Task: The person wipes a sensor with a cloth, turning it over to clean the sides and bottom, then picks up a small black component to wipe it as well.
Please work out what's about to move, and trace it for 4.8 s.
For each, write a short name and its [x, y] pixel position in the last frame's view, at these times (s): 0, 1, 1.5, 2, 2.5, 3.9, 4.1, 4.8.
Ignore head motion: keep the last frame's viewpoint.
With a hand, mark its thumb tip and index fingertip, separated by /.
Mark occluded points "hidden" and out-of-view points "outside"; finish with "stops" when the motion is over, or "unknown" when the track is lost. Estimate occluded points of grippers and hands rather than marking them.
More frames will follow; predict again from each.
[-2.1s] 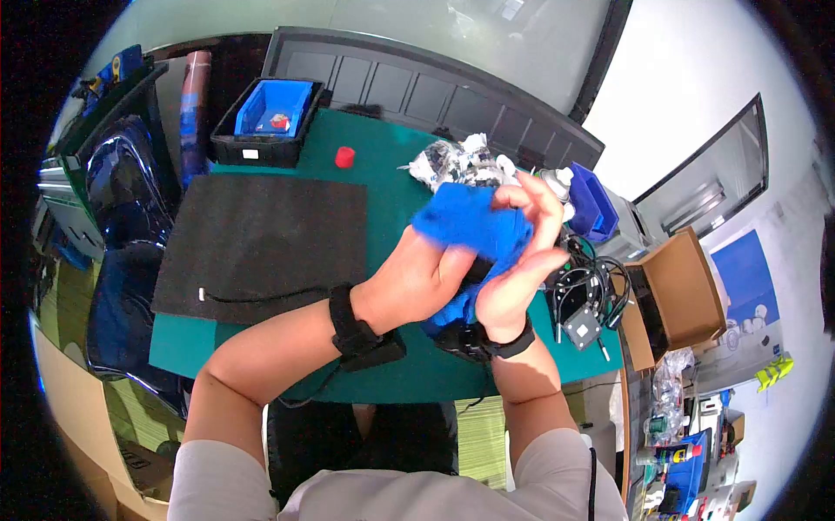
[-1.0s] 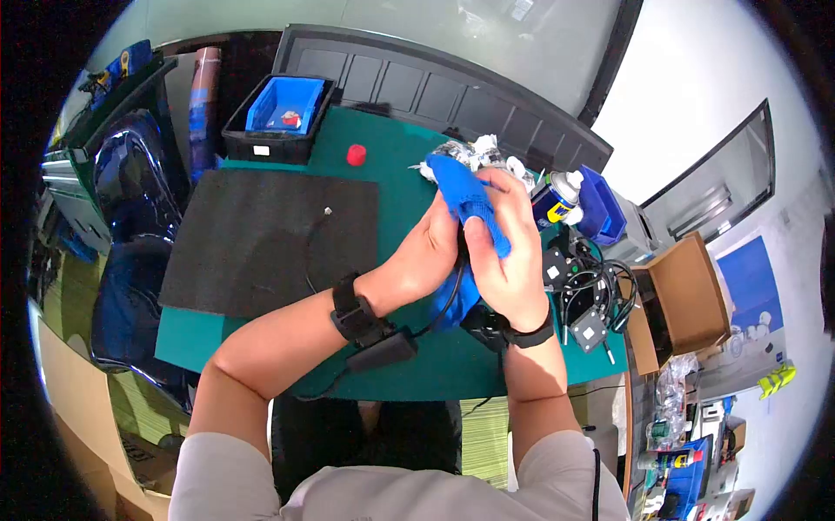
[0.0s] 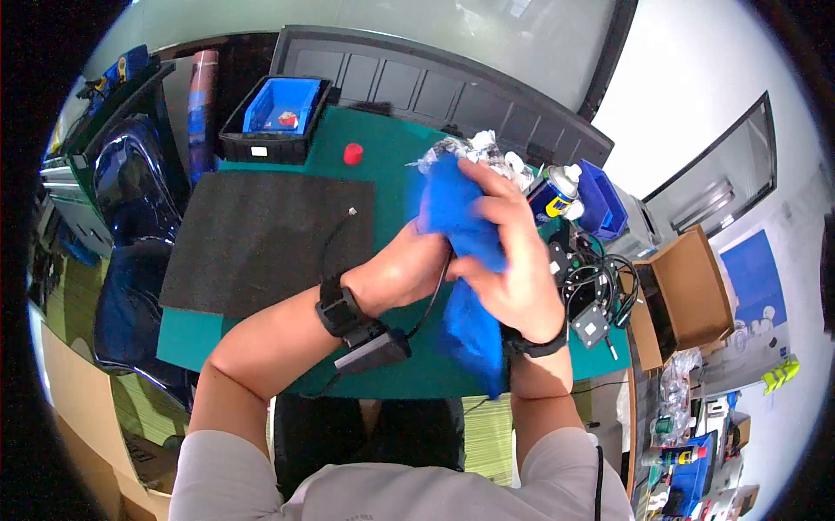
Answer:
round black sensor with cable: [482, 227] [487, 199] [480, 187] [461, 179] [470, 183] [486, 178] [495, 184] [486, 187]
blue cloth: [467, 254] [553, 230] [551, 210] [512, 209] [519, 211] [524, 196] [531, 187] [504, 230]
left hand: [457, 186]/[496, 199] [443, 155]/[508, 182] [459, 157]/[471, 160] [495, 212]/[451, 148] [507, 225]/[462, 136] [473, 181]/[476, 127] [488, 209]/[484, 139] [478, 182]/[476, 137]
right hand: [476, 240]/[503, 195] [619, 182]/[599, 179] [597, 182]/[591, 175] [536, 196]/[516, 173] [551, 196]/[521, 170] [494, 215]/[484, 198] [512, 205]/[492, 185] [508, 207]/[486, 198]

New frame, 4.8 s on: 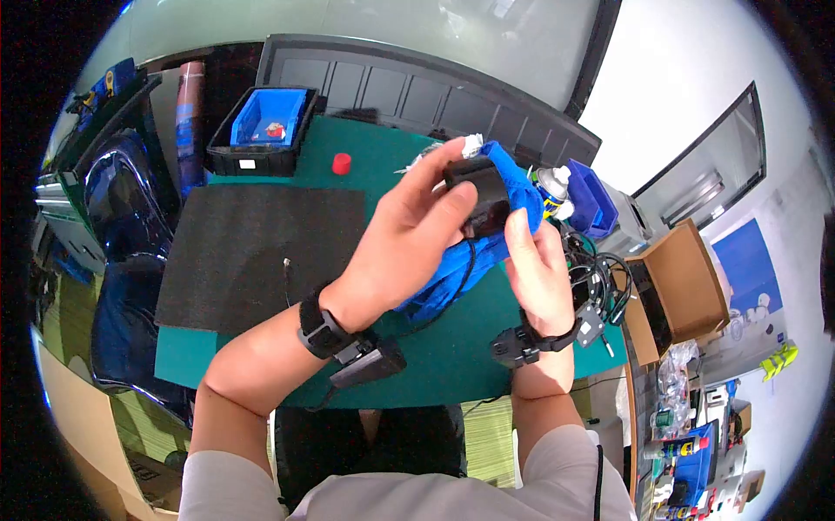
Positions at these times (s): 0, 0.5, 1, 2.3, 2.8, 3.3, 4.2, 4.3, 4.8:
round black sensor with cable: [476, 195] [476, 201] [409, 172] [388, 270] [378, 268] [365, 260] [386, 274] stops
blue cloth: [496, 237] [494, 239] [614, 315] [599, 355] [613, 371] [546, 337] [560, 343] [552, 345] [533, 321]
left hand: [468, 191]/[464, 146] [470, 196]/[459, 157] [375, 152]/[422, 157] [372, 245]/[408, 256] [367, 248]/[397, 255] [355, 241]/[384, 247] [366, 250]/[403, 256] [369, 249]/[406, 256] [364, 245]/[397, 255]
right hand: [499, 215]/[477, 206] [500, 224]/[485, 204] [701, 258]/[679, 241] [650, 320]/[640, 320] [668, 353]/[664, 351] [497, 332]/[496, 324] [527, 368]/[516, 357] [516, 365]/[506, 356] [537, 315]/[547, 308]

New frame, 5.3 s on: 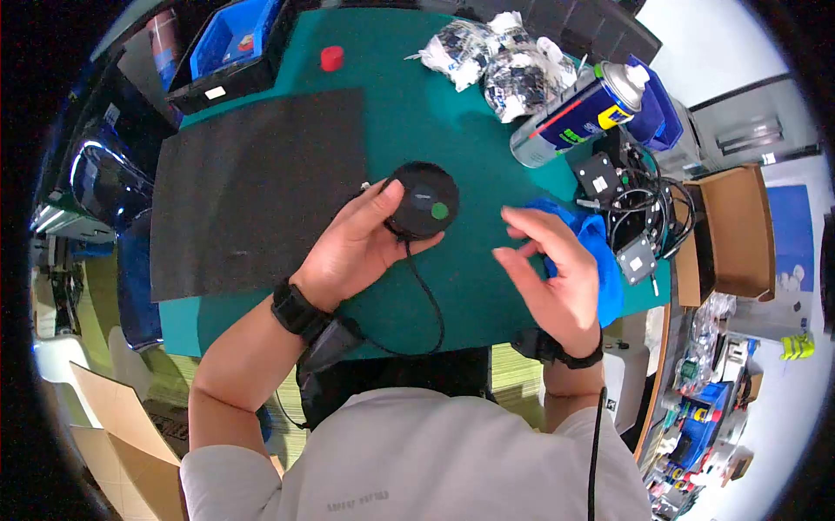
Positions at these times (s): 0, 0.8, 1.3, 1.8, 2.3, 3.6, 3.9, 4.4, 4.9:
round black sensor with cable: [420, 201] [457, 200] [457, 206] [456, 208] [459, 221] [479, 232] [485, 220] [466, 211] [492, 203]
left hand: [387, 177]/[430, 179] [427, 249]/[444, 191] [430, 247]/[443, 198] [433, 244]/[445, 197] [445, 259]/[453, 215] [443, 270]/[454, 228] [443, 261]/[452, 231] [435, 246]/[441, 217] [417, 215]/[422, 223]
right hand: [498, 259]/[513, 212] [426, 248]/[491, 145] [431, 253]/[489, 152] [449, 238]/[485, 157] [476, 208]/[487, 188] [518, 219]/[486, 175] [528, 192]/[489, 162] [499, 176]/[451, 168] [502, 190]/[469, 190]

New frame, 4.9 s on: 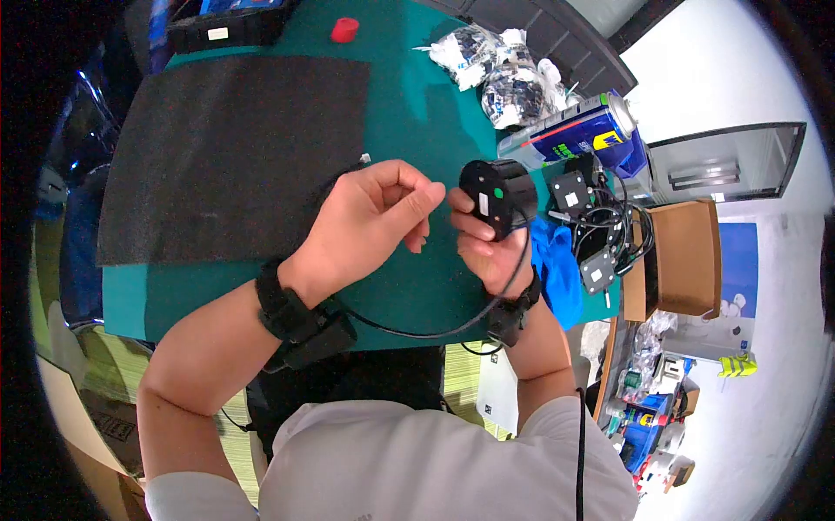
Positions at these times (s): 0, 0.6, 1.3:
round black sensor with cable: [497, 197] [479, 209] [421, 147]
blue cloth: [557, 270] [557, 270] [552, 252]
left hand: [437, 194]/[435, 204] [446, 194]/[449, 206] [414, 148]/[416, 144]
right hand: [508, 186]/[479, 181] [517, 173]/[470, 180] [531, 258]/[547, 261]

